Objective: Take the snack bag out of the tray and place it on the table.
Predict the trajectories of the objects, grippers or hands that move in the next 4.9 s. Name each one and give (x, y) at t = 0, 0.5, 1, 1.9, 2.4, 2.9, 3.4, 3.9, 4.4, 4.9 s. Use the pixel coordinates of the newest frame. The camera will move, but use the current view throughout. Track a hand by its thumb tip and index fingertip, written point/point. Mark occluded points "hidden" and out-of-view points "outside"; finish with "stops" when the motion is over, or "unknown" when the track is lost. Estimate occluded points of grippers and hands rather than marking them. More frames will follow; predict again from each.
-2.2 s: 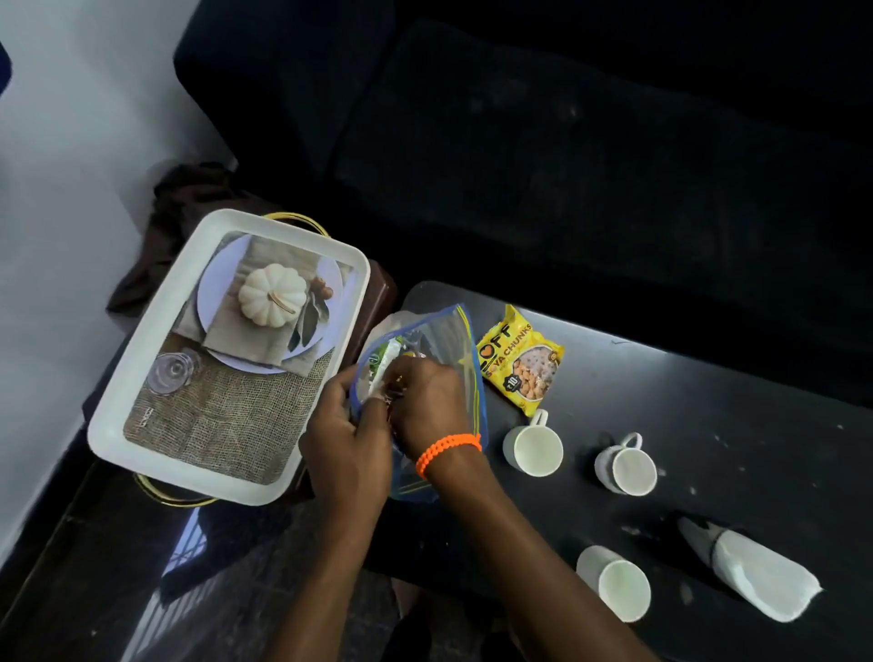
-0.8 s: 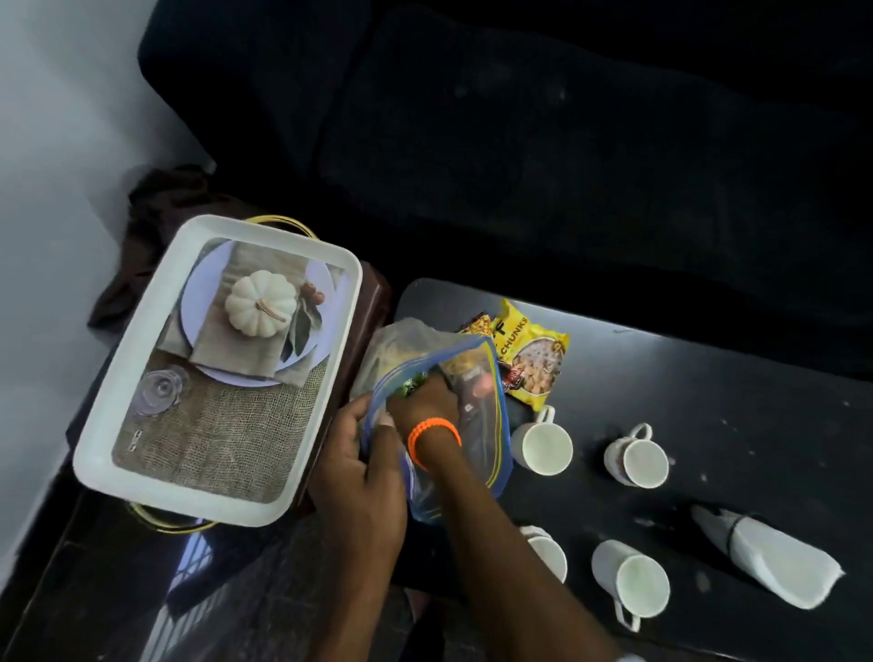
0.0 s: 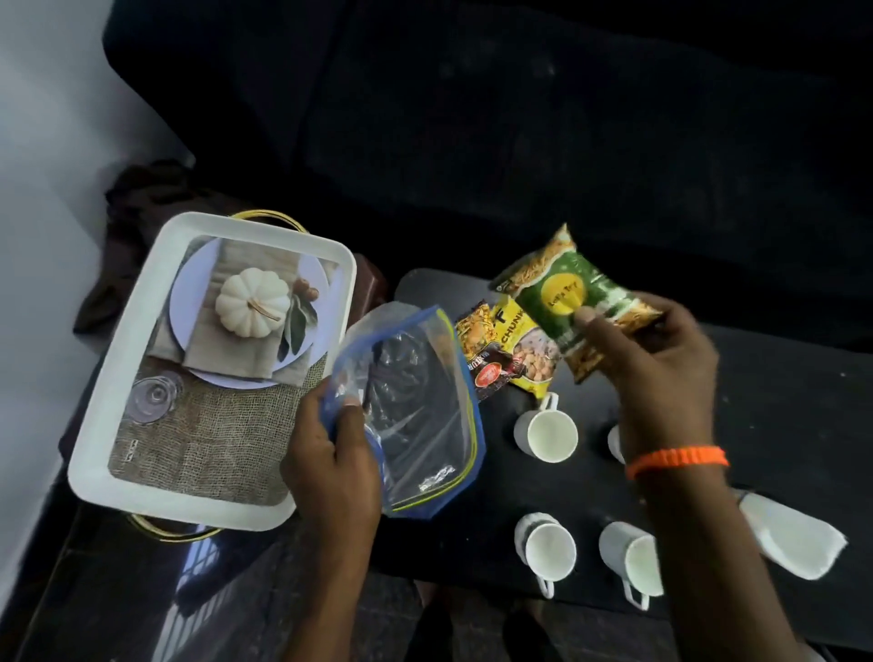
clear zip bag with blue rim: (406, 410) (404, 410) (429, 431) (488, 434) (555, 470) (799, 493) (830, 626) outside (843, 605) (843, 605)
green snack packet: (570, 300) (515, 335) (509, 330) stops
left hand: (348, 404)/(340, 379) (355, 410)/(347, 384) (385, 411)/(406, 403) (597, 423)/(579, 365) (660, 442)/(698, 456) outside outside outside outside outside
right hand: (579, 315)/(612, 301) (521, 340)/(549, 339) (506, 362)/(530, 321) (544, 455)/(542, 460) (734, 550)/(778, 446) outside outside outside outside outside

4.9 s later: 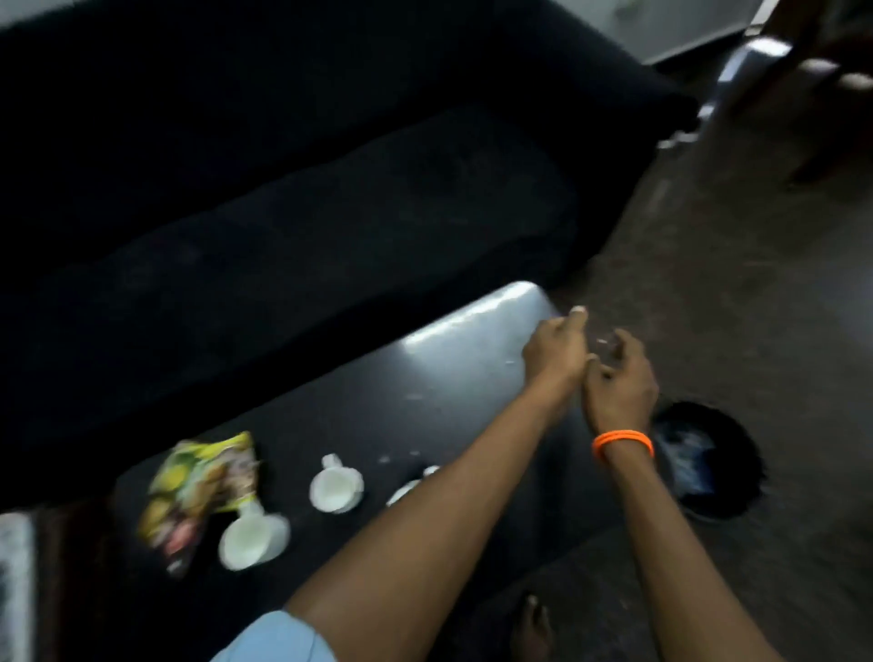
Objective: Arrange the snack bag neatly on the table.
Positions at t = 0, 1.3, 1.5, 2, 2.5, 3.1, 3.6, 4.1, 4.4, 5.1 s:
green snack packet: (183, 480) (163, 459) (243, 412) (290, 428) (290, 434) (289, 441) stops
yellow soya chunks packet: (229, 471) (229, 471) (229, 471) (229, 471) (202, 467) (229, 405) (374, 399) (376, 398) (373, 396) (365, 399)
left hand: (575, 310)/(582, 338) (150, 462)/(130, 449) (224, 423)/(219, 401) (283, 436)/(281, 410) (214, 445)/(212, 427) (212, 417)/(199, 400) (351, 397)/(342, 374) (376, 407)/(365, 364) (377, 406)/(365, 363) (171, 523)/(145, 523)
right hand: (594, 366)/(614, 338) (165, 477)/(179, 446) (236, 432)/(253, 407) (298, 437)/(294, 415) (239, 434)/(243, 407) (230, 414)/(233, 407) (386, 402)/(393, 384) (392, 416)/(380, 377) (388, 414)/(378, 375) (184, 520)/(180, 499)

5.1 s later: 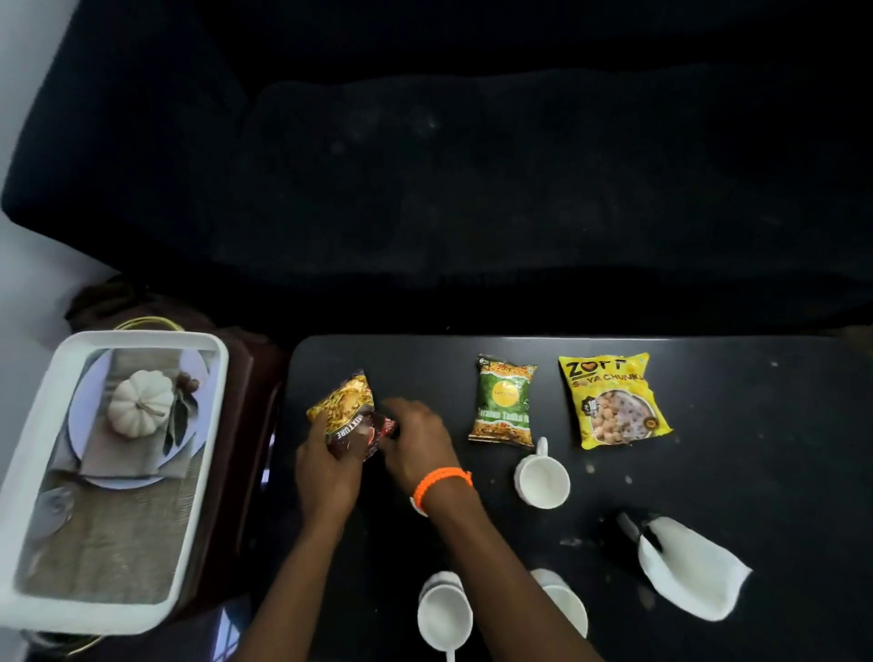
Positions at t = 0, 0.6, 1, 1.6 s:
brown and gold mixture snack packet: (352, 416) (413, 390) (411, 393) (405, 392)
left hand: (367, 430)/(333, 410) (402, 415)/(393, 385) (402, 401)/(403, 360) (430, 416)/(435, 366)
right hand: (387, 437)/(382, 409) (422, 405)/(438, 396) (433, 401)/(439, 372) (497, 404)/(507, 368)

